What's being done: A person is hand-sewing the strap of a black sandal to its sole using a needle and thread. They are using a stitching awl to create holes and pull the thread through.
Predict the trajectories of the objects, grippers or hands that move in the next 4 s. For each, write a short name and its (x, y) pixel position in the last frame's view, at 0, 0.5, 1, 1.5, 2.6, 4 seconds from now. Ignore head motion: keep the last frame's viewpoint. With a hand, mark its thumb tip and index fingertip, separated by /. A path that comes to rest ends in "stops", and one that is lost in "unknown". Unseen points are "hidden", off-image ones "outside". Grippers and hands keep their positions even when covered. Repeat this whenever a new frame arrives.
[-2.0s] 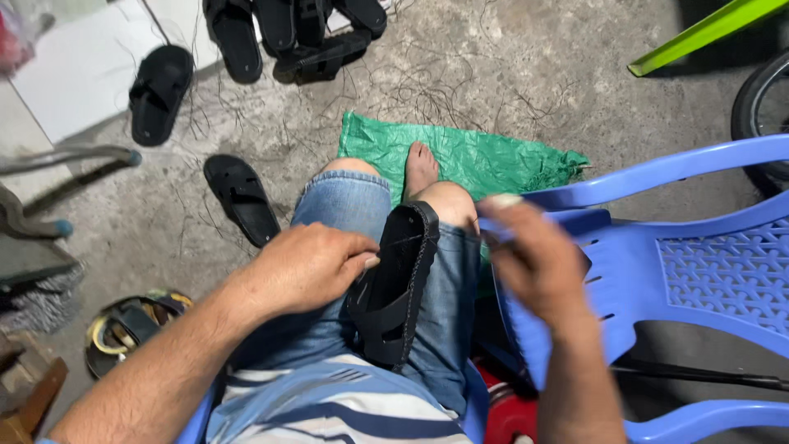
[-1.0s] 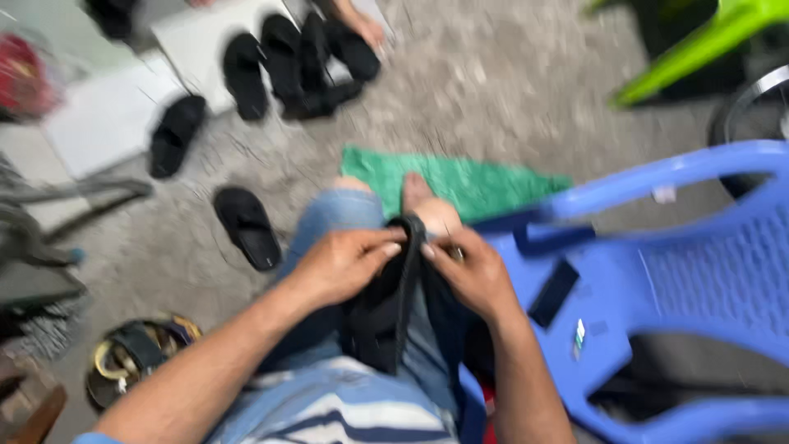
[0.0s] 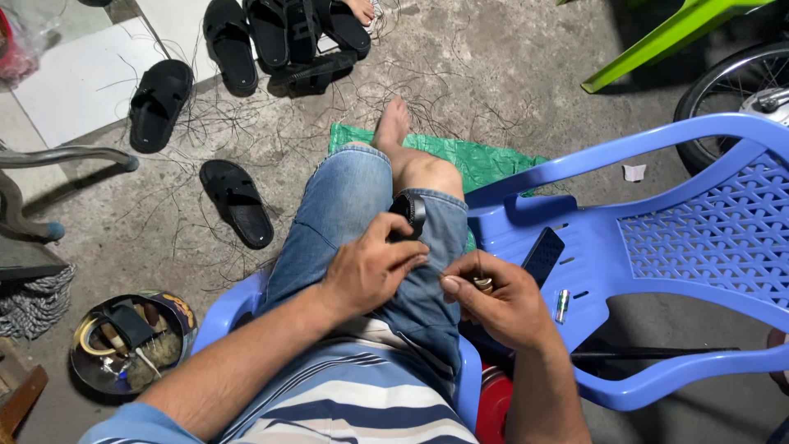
black sandal: (401, 234) (395, 241) (406, 218) (418, 217) (435, 211) (404, 226)
stitching awl: (482, 281) (478, 248) hidden hidden hidden hidden
left hand: (420, 265)/(421, 245) (216, 176)/(222, 181) (412, 235)/(414, 226) (443, 235)/(447, 230) (434, 223)/(452, 211) (403, 212)/(410, 206)
right hand: (450, 284)/(447, 281) (475, 262)/(460, 231) (444, 244)/(430, 230) (470, 243)/(456, 228) (459, 247)/(452, 230) (563, 243)/(575, 233)

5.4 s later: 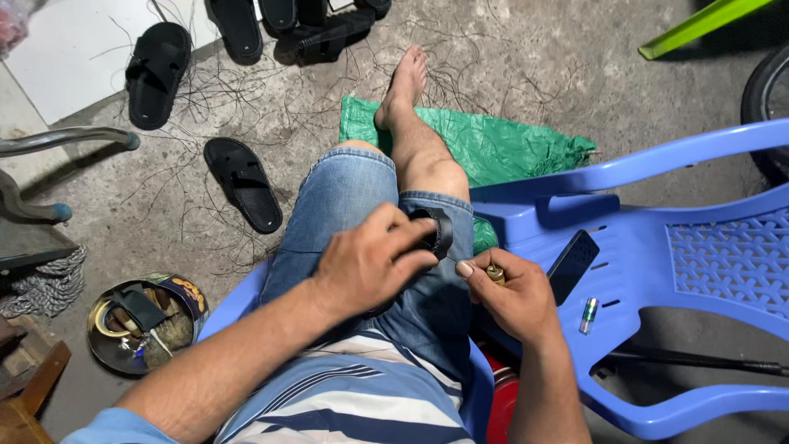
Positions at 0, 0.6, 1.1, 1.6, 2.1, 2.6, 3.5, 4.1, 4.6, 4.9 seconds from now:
black sandal: (422, 241) (408, 265) (429, 238) (433, 230) (447, 235) (430, 262) (433, 251) (418, 257) (407, 265) (409, 264)
stitching awl: (494, 271) hidden hidden hidden hidden hidden (500, 277) (489, 285) outside (551, 265)
black sewing thread: hidden (408, 243) (362, 234) (327, 228) (338, 227) hidden hidden (430, 253) (417, 249) (421, 250)
left hand: (435, 271)/(443, 238) (359, 232)/(383, 218) (445, 261)/(448, 255) (451, 257)/(457, 250) (458, 258)/(469, 250) (447, 256)/(475, 247) (431, 275)/(449, 228) (411, 282)/(422, 218) (396, 243)/(406, 238) (392, 267)/(401, 257)
right hand: (462, 274)/(465, 283) (471, 280)/(456, 260) (481, 274)/(462, 257) (476, 267)/(466, 251) (475, 275)/(466, 260) (529, 301)/(505, 260) (469, 276)/(473, 265) (479, 263)/(469, 268) (727, 292)/(758, 285) (536, 262)/(537, 228)

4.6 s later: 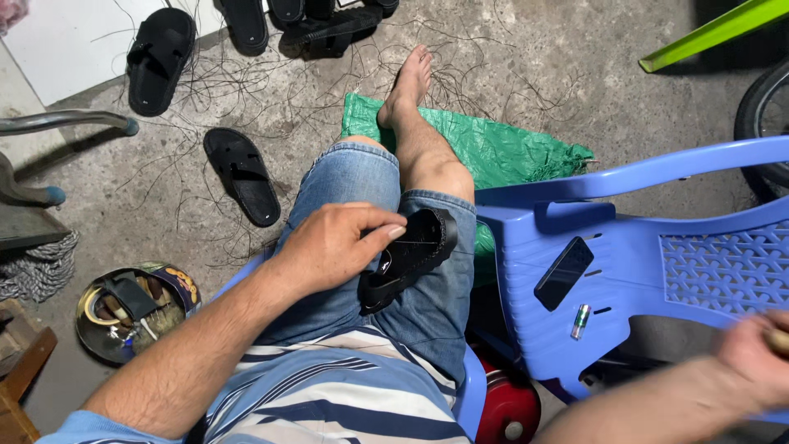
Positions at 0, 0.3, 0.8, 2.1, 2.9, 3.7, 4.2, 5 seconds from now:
black sandal: (408, 258) (409, 257) (411, 276) (419, 259) (436, 227) (459, 249) (445, 255) (435, 254)
stitching awl: (777, 339) (549, 263) (494, 265) hidden hidden hidden hidden (504, 261)
black sewing thread: (417, 243) (421, 243) (433, 255) (428, 239) (344, 220) (346, 216) (338, 218) hidden
left hand: (398, 235)/(407, 230) (392, 259)/(401, 250) (436, 290)/(447, 275) (418, 248)/(425, 235) (461, 255)/(468, 249) (467, 253)/(479, 242) (452, 257)/(475, 245) (438, 258)/(465, 218)
right hand: (717, 296)/(747, 290) (534, 259)/(537, 226) (465, 263)/(461, 258) (477, 266)/(461, 251) (491, 263)/(478, 248) (492, 268)/(484, 255) (499, 278)/(478, 253) (485, 261)/(484, 253)

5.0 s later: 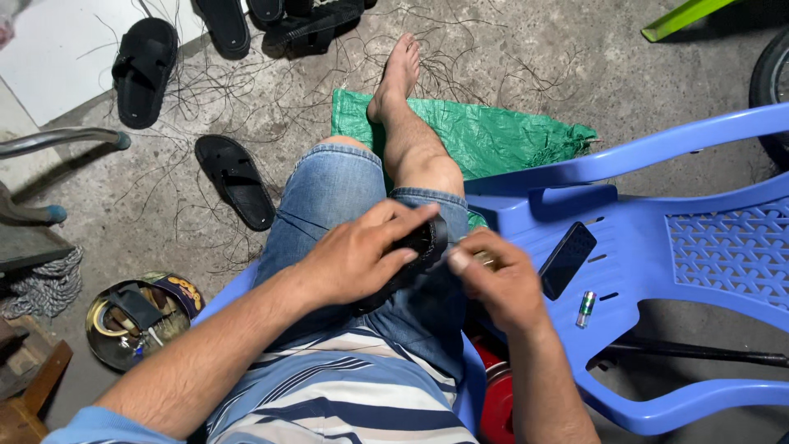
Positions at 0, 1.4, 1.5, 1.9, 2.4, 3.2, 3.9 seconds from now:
black sandal: (408, 257) (394, 264) (396, 263) (389, 268) (412, 262) (374, 268) (382, 255)
stitching awl: (485, 259) hidden hidden (464, 250) (490, 256) (460, 287) hidden
black sewing thread: hidden (412, 245) (410, 246) (395, 254) hidden hidden hidden
left hand: (414, 260)/(440, 217) (377, 254)/(389, 244) (376, 266)/(390, 252) (374, 278)/(382, 277) (416, 283)/(418, 248) (397, 300)/(408, 273) (327, 202)/(348, 200)
right hand: (465, 260)/(464, 251) outside unknown

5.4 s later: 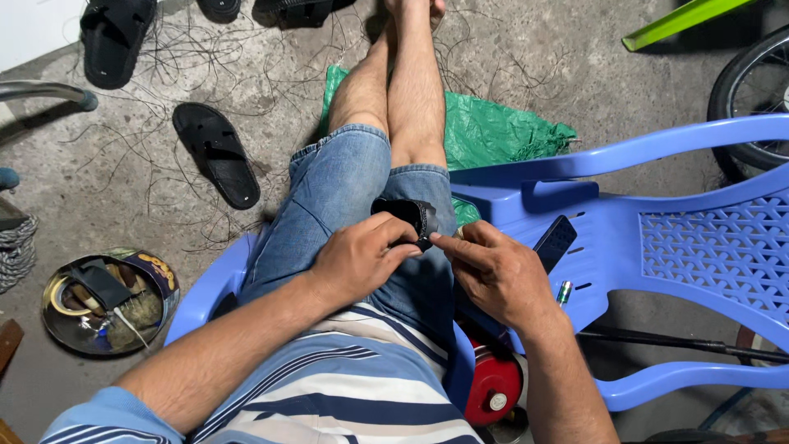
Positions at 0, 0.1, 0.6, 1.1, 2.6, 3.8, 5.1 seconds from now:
black sandal: (403, 221) (404, 220) (411, 218) (428, 221) (420, 230) (399, 229) (402, 228)
stitching awl: hidden hidden hidden hidden (494, 266) (526, 242) (479, 254)
black sewing thread: (318, 220) (320, 219) (323, 211) hidden hidden (442, 224) hidden
left hand: (417, 254)/(419, 243) (420, 254)/(422, 247) (443, 252)/(447, 247) (418, 253)/(424, 254) (425, 245)/(449, 234) (368, 261)/(375, 258) (416, 263)/(421, 226)
right hand: (453, 263)/(437, 250) (457, 263)/(440, 249) (469, 260)/(456, 243) (464, 269)/(447, 250) (466, 282)/(467, 242) (519, 237)/(522, 197) (447, 258)/(448, 256)

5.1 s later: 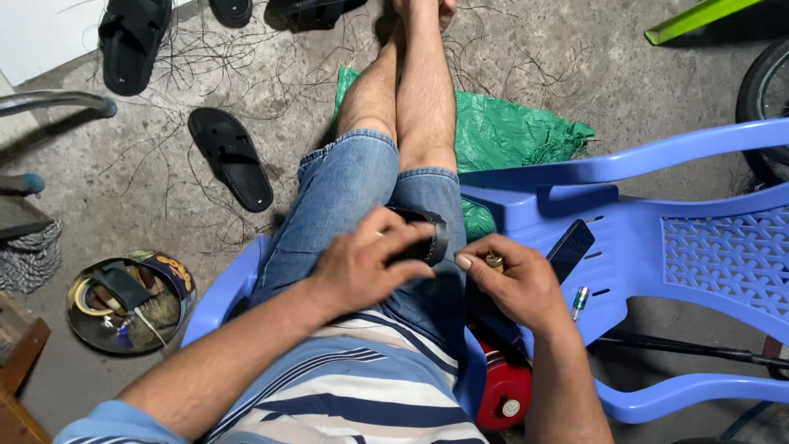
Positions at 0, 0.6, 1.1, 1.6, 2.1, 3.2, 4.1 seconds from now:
black sandal: (413, 234) (403, 235) (414, 221) (419, 217) (428, 218) (417, 219) (415, 234)
stitching awl: (493, 260) hidden hidden hidden hidden (520, 247) (490, 258)
left hand: (428, 271)/(433, 233) (355, 224)/(383, 203) (435, 259)/(440, 252) (446, 252)/(452, 245) (450, 256)/(459, 244) (449, 263)/(459, 255) (416, 265)/(423, 232)
right hand: (460, 265)/(460, 262) (473, 275)/(449, 252) (476, 267)/(455, 251) (474, 260)/(462, 247) (469, 272)/(458, 252) (493, 249)/(491, 226) (468, 261)/(456, 261)

